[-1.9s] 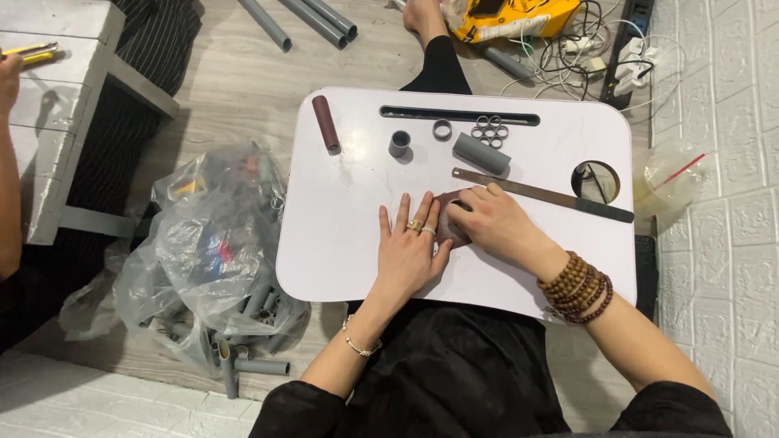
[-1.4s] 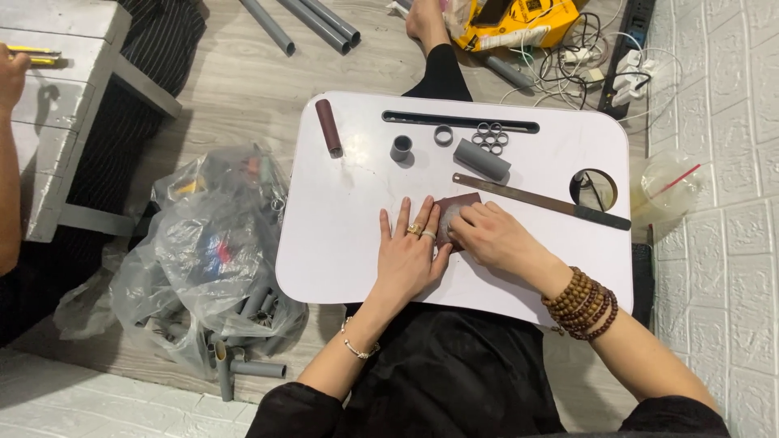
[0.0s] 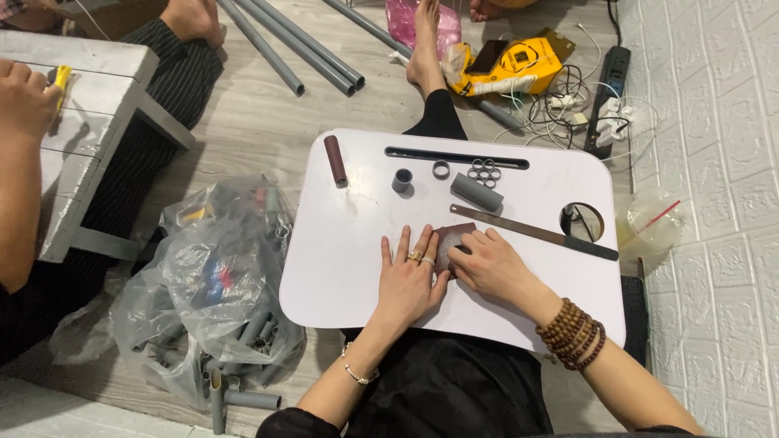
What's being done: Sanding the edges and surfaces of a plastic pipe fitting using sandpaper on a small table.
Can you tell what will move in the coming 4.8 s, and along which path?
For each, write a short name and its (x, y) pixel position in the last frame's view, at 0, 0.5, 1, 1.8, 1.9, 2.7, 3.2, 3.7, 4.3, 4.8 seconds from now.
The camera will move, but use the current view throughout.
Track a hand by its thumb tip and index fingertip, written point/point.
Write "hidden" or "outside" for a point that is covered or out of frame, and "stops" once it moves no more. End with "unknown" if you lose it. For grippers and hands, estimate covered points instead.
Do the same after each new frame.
small gray plastic pipe ring: (463, 251) (468, 254) (466, 252) (464, 253) (470, 255) (468, 247) (461, 238) (463, 233) (468, 237) (465, 240)
right hand: (456, 263)/(459, 255) (460, 266)/(462, 257) (457, 262)/(461, 256) (453, 263)/(458, 256) (457, 266)/(462, 258) (453, 257)/(465, 252) (451, 246)/(461, 243) (448, 240)/(461, 239) (451, 244)/(464, 243) (448, 249)/(461, 244)

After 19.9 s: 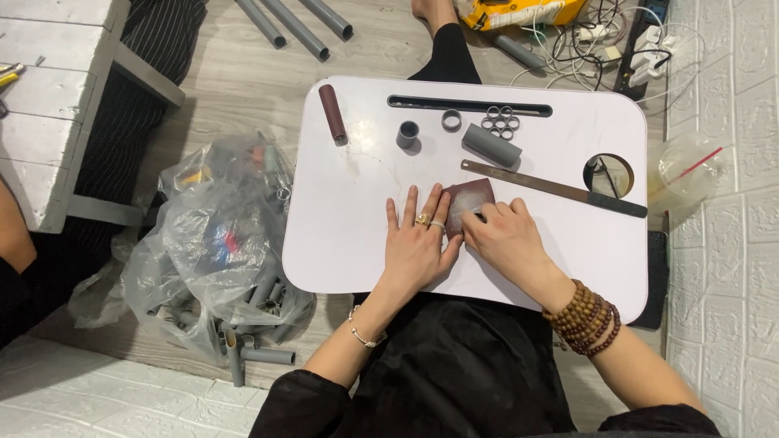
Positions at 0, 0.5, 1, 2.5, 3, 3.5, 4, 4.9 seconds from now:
small gray plastic pipe ring: (480, 218) (474, 205) (476, 203) (471, 213) (476, 219) (472, 212) (472, 206) (473, 204)
right hand: (455, 223)/(475, 222) (459, 209)/(472, 213) (456, 210)/(470, 209) (456, 214)/(468, 219) (455, 224)/(468, 224) (449, 218)/(466, 219) (452, 212)/(467, 216) (452, 207)/(465, 210)

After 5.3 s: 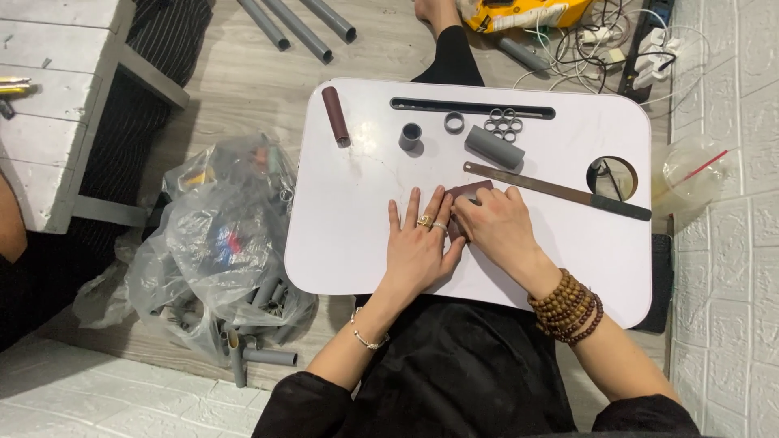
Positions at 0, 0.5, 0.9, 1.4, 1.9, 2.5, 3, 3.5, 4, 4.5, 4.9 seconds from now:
small gray plastic pipe ring: (473, 202) (470, 199) (467, 187) (477, 202) (471, 194) (467, 178) (480, 215) (470, 195) (469, 189) (472, 216) (469, 211)
right hand: (454, 205)/(465, 205) (456, 202)/(464, 206) (452, 189)/(460, 194) (458, 208)/(470, 211) (456, 197)/(463, 201) (451, 179)/(460, 184) (460, 218)/(473, 219) (455, 199)/(462, 204) (454, 195)/(462, 198) (459, 222)/(468, 225) (458, 215)/(467, 219)

